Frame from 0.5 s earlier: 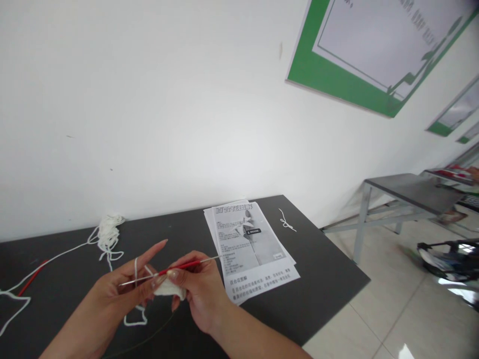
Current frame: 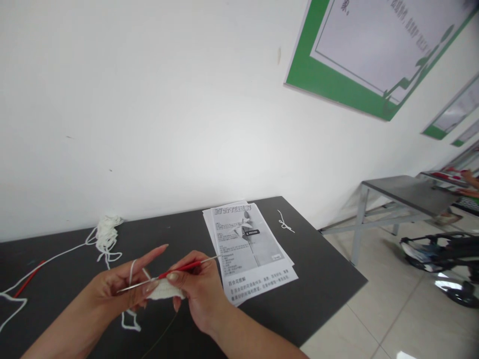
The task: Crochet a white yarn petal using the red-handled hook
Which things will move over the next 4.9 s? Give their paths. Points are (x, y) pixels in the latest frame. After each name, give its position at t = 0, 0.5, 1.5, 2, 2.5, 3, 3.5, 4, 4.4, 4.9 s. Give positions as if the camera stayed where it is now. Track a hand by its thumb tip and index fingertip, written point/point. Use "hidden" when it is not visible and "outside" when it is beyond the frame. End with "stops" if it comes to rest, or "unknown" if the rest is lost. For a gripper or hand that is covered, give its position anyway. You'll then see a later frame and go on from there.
white crocheted yarn petal: (165, 289) (169, 283) (172, 279) (169, 286) (167, 288) stops
left hand: (161, 275)/(165, 249) (163, 273)/(164, 245) (170, 271)/(162, 245) (163, 271)/(156, 240) (162, 272)/(155, 238) (163, 271)/(157, 239) (163, 274)/(158, 239) (163, 274)/(160, 240) (162, 275)/(162, 243) (163, 276)/(161, 244)
right hand: (165, 275)/(176, 272) (171, 268)/(180, 267) (172, 267)/(179, 266) (178, 260)/(182, 262) (185, 252)/(181, 258) stops

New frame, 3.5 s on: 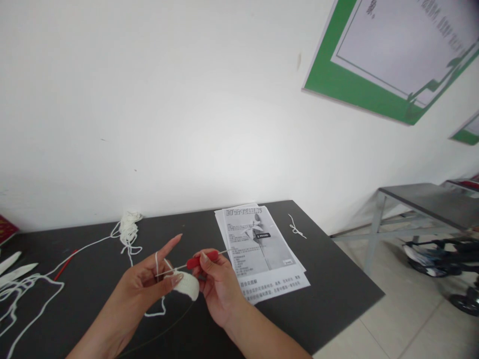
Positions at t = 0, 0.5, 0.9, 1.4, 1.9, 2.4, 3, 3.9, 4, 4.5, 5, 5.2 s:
left hand: (184, 271)/(177, 237) (184, 271)/(179, 238) (183, 272)/(181, 241) (183, 273)/(180, 242) (186, 274)/(174, 283) (185, 274)/(184, 250) (186, 273)/(186, 256) (186, 272)/(181, 239) (186, 272)/(181, 239) (186, 275)/(186, 262) (185, 274)/(185, 248) (186, 275)/(185, 248)

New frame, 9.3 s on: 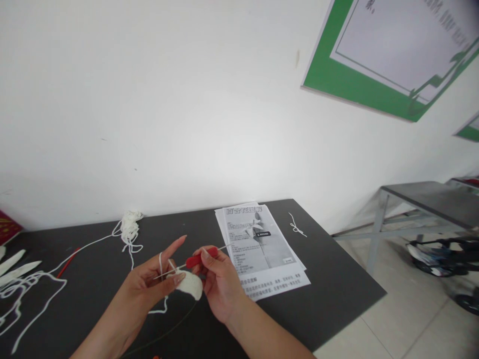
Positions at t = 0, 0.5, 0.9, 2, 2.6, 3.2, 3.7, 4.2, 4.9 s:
red-handled crochet hook: (201, 257) (201, 258) (201, 257) (202, 257) (205, 255) (216, 253) (215, 266) (203, 280) (191, 288)
white crocheted yarn petal: (190, 284) (190, 284) (190, 283) (191, 283) (189, 281) (186, 282) (184, 279) (178, 270) (175, 264)
left hand: (185, 272)/(182, 240) (185, 273)/(183, 241) (184, 270)/(182, 240) (186, 271)/(183, 238) (186, 273)/(183, 238) (186, 274)/(181, 239) (181, 270)/(181, 247) (173, 265)/(168, 236) (167, 263)/(155, 234)
right hand: (201, 251)/(199, 253) (202, 251)/(199, 253) (202, 250)/(199, 253) (204, 248)/(200, 251) (207, 245)/(203, 251) (218, 243)/(212, 253) (214, 263)/(204, 268) (199, 283)/(187, 279) (190, 292)/(173, 289)

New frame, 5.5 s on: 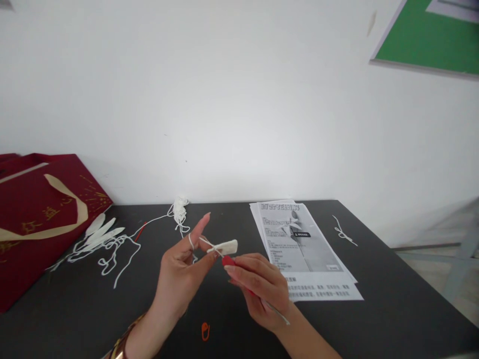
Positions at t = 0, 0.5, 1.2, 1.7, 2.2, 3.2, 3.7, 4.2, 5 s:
red-handled crochet hook: (241, 276) (237, 281) (267, 263) (255, 245) (252, 246) (261, 256) (265, 259) (266, 262) (248, 248)
white crocheted yarn petal: (226, 247) (224, 248) (229, 270) (232, 257) (229, 254) (227, 274) (222, 292) (216, 310) (228, 271)
left hand: (220, 247)/(207, 214) (220, 247)/(210, 215) (224, 265)/(222, 263) (227, 258)/(230, 234) (226, 253)/(221, 226) (218, 271)/(226, 230) (210, 285)/(229, 241) (204, 298)/(231, 254) (229, 270)/(234, 237)
right hand: (241, 279)/(229, 270) (235, 287)/(222, 275) (266, 262)/(257, 263) (257, 236)/(251, 242) (254, 240)/(246, 243) (259, 256)/(253, 257) (266, 258)/(260, 259) (269, 260)/(262, 263) (250, 240)/(244, 244)

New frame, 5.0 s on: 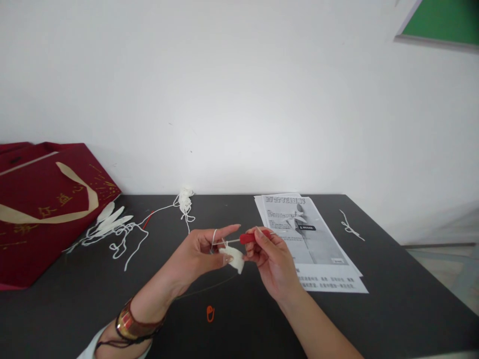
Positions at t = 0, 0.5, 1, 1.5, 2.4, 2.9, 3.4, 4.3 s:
red-handled crochet hook: (253, 237) (257, 237) (268, 242) (270, 250) (249, 265) (244, 270) (276, 253) (257, 250)
white crocheted yarn petal: (233, 258) (236, 265) (236, 264) (234, 262) (234, 241) (228, 236) (233, 258) (236, 247)
left hand: (234, 258)/(239, 226) (235, 261)/(241, 232) (234, 262)/(236, 255) (231, 258)/(227, 261) (231, 238)/(223, 209) (227, 236)/(206, 200) (233, 253)/(231, 213) (238, 243)/(222, 210)
right hand: (256, 229)/(250, 234) (261, 227)/(255, 234) (270, 234)/(262, 242) (266, 249)/(259, 251) (250, 265)/(237, 260) (242, 275)/(230, 265) (274, 254)/(265, 253) (254, 251)/(246, 243)

